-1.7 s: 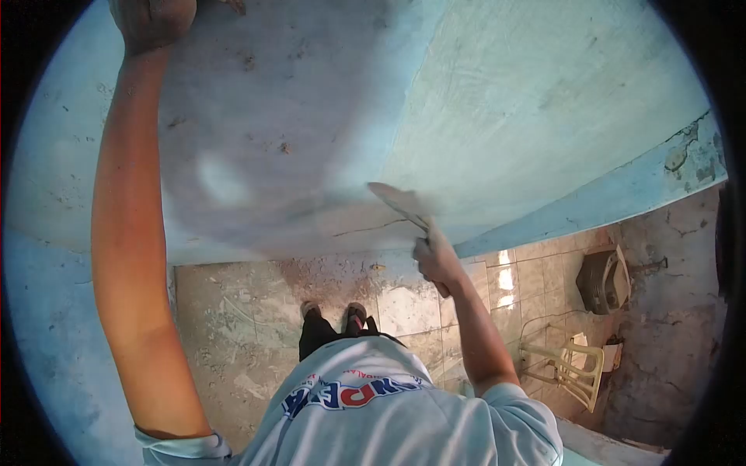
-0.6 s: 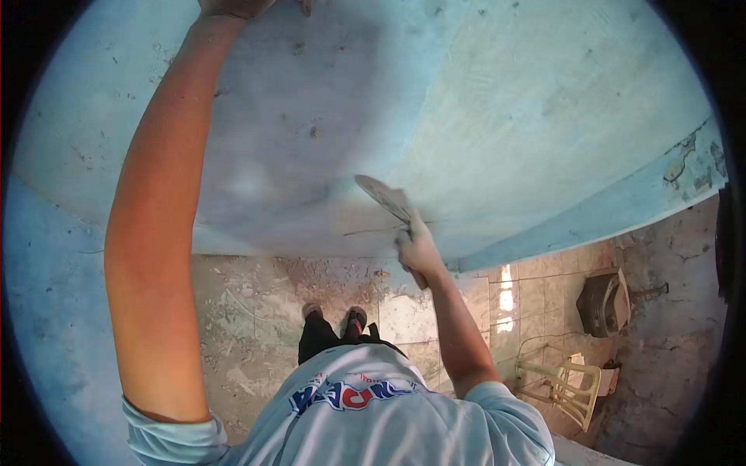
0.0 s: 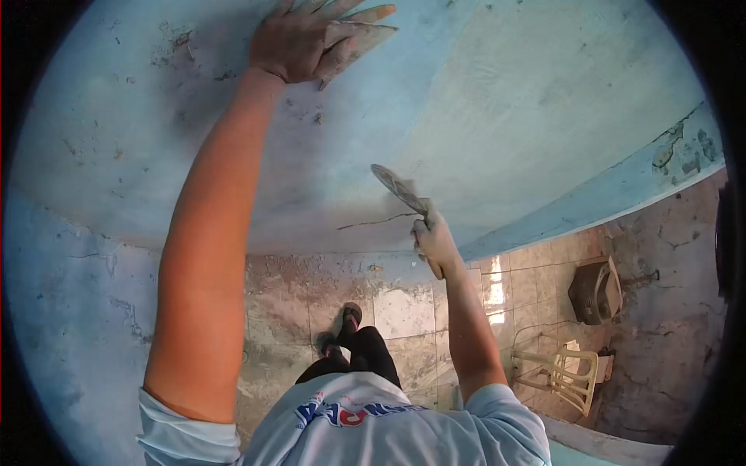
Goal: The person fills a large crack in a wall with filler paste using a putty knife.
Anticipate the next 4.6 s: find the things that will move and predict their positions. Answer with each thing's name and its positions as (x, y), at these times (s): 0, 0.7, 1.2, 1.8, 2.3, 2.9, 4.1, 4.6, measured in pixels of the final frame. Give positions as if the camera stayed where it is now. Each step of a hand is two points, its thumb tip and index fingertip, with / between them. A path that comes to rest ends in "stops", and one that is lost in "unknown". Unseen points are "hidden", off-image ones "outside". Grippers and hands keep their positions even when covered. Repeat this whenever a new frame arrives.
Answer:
rounded metal trowel with wooden handle: (411, 200) (408, 202) (396, 190) (373, 189) (377, 184) (369, 190) (417, 200) (402, 196)
right hand: (408, 226)/(405, 200) (422, 233)/(414, 207) (410, 217)/(402, 192) (393, 208)/(380, 183) (395, 203)/(385, 176) (390, 211)/(377, 188) (426, 226)/(420, 202) (412, 221)/(405, 198)

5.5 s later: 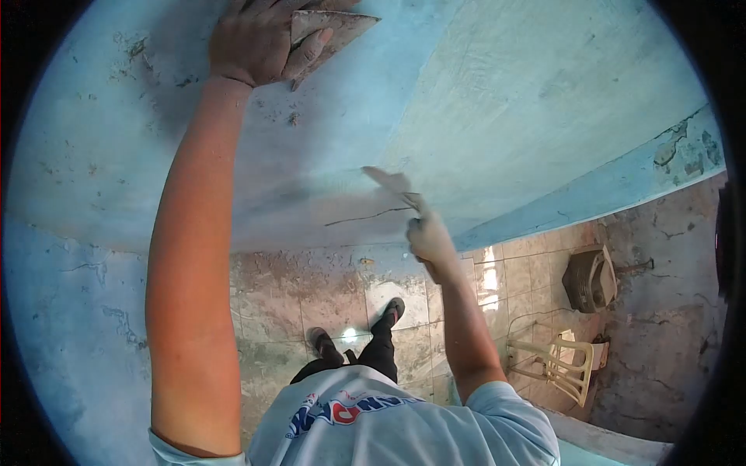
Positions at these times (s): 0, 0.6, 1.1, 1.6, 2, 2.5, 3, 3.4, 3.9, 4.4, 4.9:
rounded metal trowel with wooden handle: (404, 195) (418, 192) (385, 232) (221, 293) (186, 306) (186, 306) (186, 306) (192, 314) (205, 312) (369, 384) (519, 381)
flat metal scraper blade: (326, 34) (328, 34) (326, 38) (236, 232) (221, 308) (216, 351) (181, 287) (190, 289) (186, 305) (180, 349) hidden
left hand: (337, 19)/outside (340, 22)/outside (343, 35)/(359, 0) (336, 14)/outside (306, 76)/(327, 40) (228, 350)/(221, 346) (189, 308)/(184, 304) (195, 299)/(193, 299) (212, 327)/(211, 322) (371, 432)/(381, 423) outside
right hand: (414, 224)/(402, 196) (425, 220)/(420, 197) (419, 199)/(414, 205) (329, 261)/(324, 257) (369, 321)/(366, 315) (362, 288)/(361, 281) (303, 359)/(305, 356) (298, 350)/(302, 345) (264, 338)/(267, 332) (377, 369)/(366, 378) (525, 376)/(517, 367)

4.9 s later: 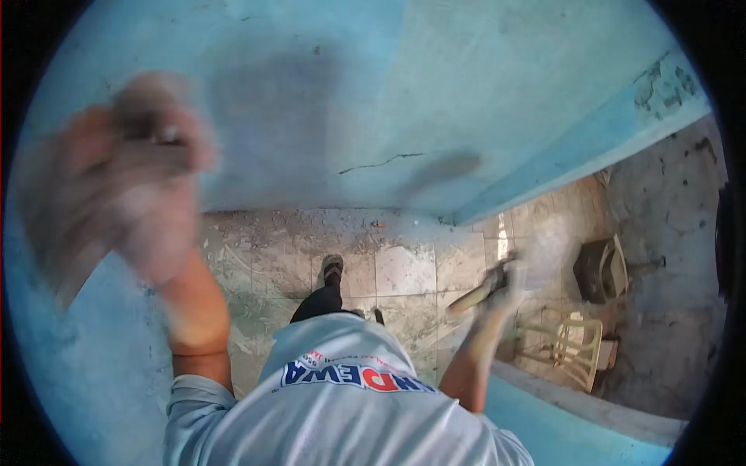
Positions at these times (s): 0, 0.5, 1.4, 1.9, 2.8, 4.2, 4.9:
rounded metal trowel with wooden handle: (513, 268) (583, 205) (573, 93) (549, 59) (552, 72) (392, 131) (415, 126)
flat metal scraper blade: (64, 221) outside outside outside outside outside outside
left hand: (192, 111)/(239, 91) outside outside unknown
right hand: (518, 259)/(510, 253) (710, 260)/(687, 279) (653, 106)/(658, 123) (642, 90)/(651, 98) (601, 82)/(619, 78) (395, 136)/(371, 113) (419, 136)/(400, 108)

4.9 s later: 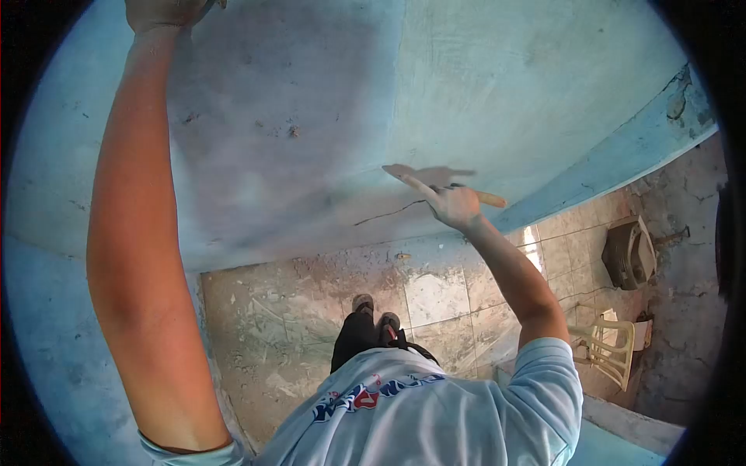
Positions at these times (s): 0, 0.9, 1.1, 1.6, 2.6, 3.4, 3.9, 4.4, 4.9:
rounded metal trowel with wooden handle: (429, 186) (421, 189) (394, 190) (382, 195) (371, 197) (367, 230) (451, 346) (398, 327) (339, 321)
flat metal scraper blade: (219, 3) hidden hidden hidden hidden hidden (338, 298) (324, 325) (296, 296)
right hand: (437, 201)/(409, 173) (425, 196)/(406, 166) (399, 200)/(386, 177) (387, 204)/(383, 189) (375, 203)/(367, 189) (369, 237)/(377, 209) (442, 341)/(458, 318) (392, 343)/(398, 316) (353, 351)/(376, 307)

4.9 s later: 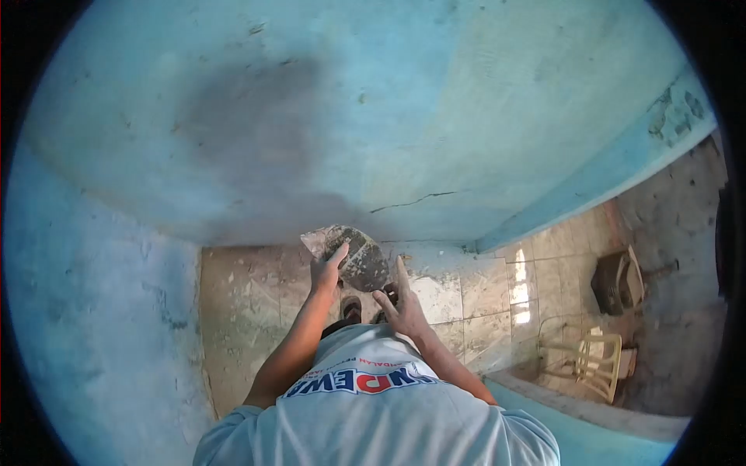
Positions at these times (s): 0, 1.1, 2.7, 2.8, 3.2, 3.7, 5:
rounded metal trowel with wooden handle: (366, 268) (443, 180) hidden (397, 173) (401, 171) (423, 169) (400, 169)
flat metal scraper blade: (328, 242) outside hidden hidden hidden hidden outside
left hand: (346, 245)/(343, 239) outside unknown
right hand: (377, 294)/(401, 258) (455, 195)/(455, 162) unknown

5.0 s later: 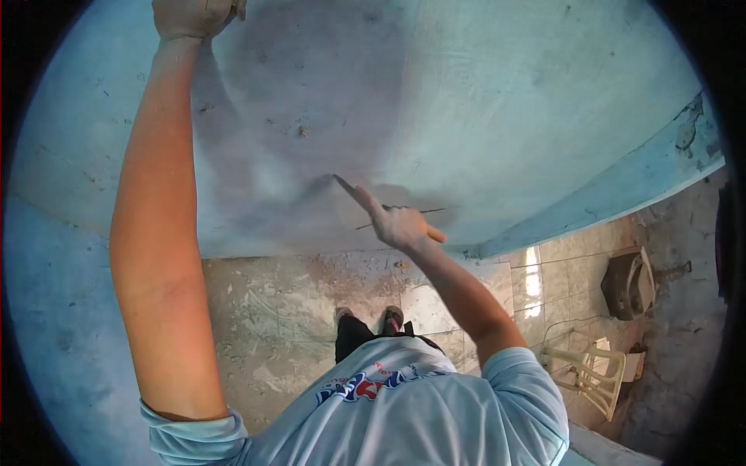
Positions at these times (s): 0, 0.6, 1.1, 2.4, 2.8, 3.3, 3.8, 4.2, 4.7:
rounded metal trowel with wooden handle: (367, 203) (365, 206) (357, 227) (386, 219) (387, 217) stops
flat metal scraper blade: (239, 8) outside outside (382, 191) stops
left hand: outside outside outside (377, 204)/(377, 201) (374, 199)/(371, 197) stops
right hand: (372, 216)/(369, 189) (381, 218)/(360, 184) (368, 249)/(369, 218) (378, 227)/(387, 224) (382, 218)/(390, 215) (389, 211)/(395, 207) (391, 205)/(396, 203) stops

